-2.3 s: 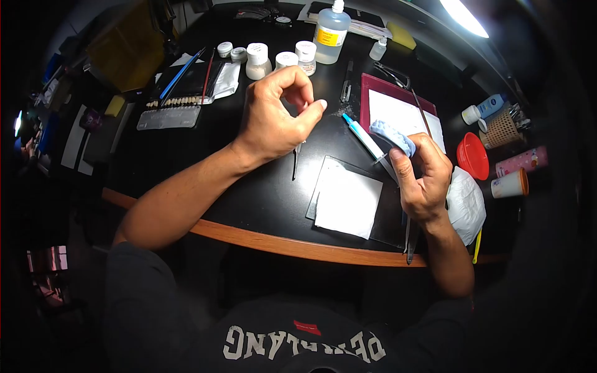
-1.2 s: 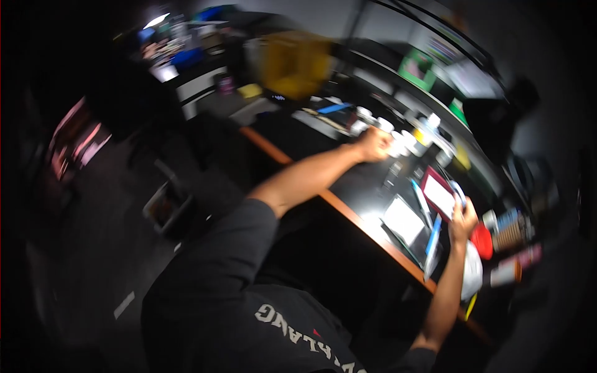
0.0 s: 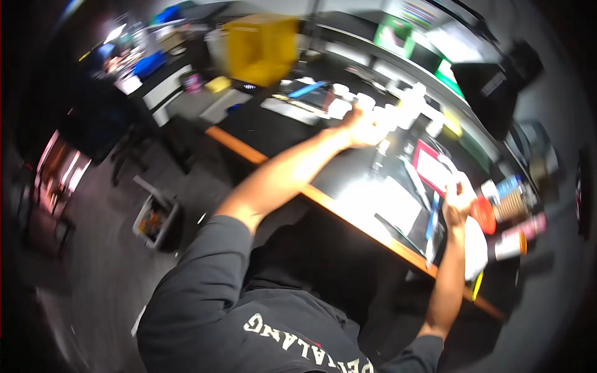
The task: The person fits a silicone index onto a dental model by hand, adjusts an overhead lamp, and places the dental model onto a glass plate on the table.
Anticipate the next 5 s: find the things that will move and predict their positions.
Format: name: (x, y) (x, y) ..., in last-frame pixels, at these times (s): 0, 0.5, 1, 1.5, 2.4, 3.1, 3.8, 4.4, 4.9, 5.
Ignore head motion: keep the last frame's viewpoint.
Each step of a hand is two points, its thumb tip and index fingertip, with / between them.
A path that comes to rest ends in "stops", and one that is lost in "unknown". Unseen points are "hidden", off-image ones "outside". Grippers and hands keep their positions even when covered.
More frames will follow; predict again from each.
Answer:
dental model with blue silicone index: (450, 167) (447, 169) (443, 169) (440, 170) (420, 176) stops
left hand: (391, 125)/(392, 118) (384, 131)/(371, 133) (384, 132)/(371, 133) (386, 135)/(376, 137) (408, 174)/(417, 165) (408, 160)/(430, 132) (404, 174)/(414, 168) stops
right hand: (450, 180)/(448, 180) (444, 177)/(445, 183) (442, 177)/(445, 186) (438, 178)/(440, 183) (421, 186)/(423, 175) (425, 184)/(426, 178) (419, 187)/(422, 175) stops

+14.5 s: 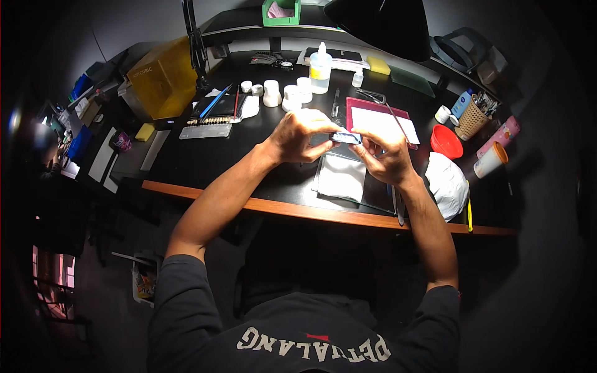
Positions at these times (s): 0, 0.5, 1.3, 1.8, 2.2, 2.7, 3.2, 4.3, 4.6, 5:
dental model with blue silicone index: (346, 138) (346, 138) (346, 138) (346, 139) (346, 139) (346, 138) (346, 138) (343, 134) (347, 145) (352, 153)
left hand: (328, 142)/(339, 131) (329, 142)/(338, 132) (329, 142)/(338, 131) (329, 142)/(338, 131) (328, 141)/(337, 131) (329, 142)/(337, 131) (329, 142)/(338, 131) (331, 142)/(333, 130) (333, 150)/(338, 139) (336, 155)/(344, 145)
right hand: (354, 146)/(352, 133) (353, 146)/(352, 134) (353, 147)/(352, 134) (353, 147)/(352, 134) (354, 147)/(352, 134) (353, 147)/(352, 134) (354, 147)/(351, 134) (491, 206)/(484, 212) (373, 297)/(381, 296) (366, 308)/(369, 306)

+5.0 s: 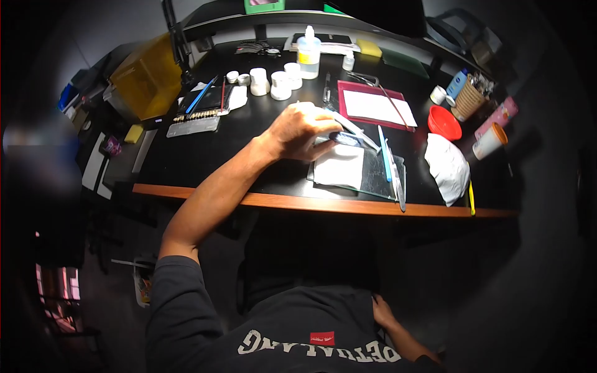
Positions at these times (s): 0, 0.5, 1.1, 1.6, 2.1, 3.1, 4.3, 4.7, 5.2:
dental model with blue silicone index: (348, 139) (342, 128) (338, 124) stops
left hand: (331, 141)/(338, 131) (326, 132)/(333, 121) (324, 130)/(327, 120) stops

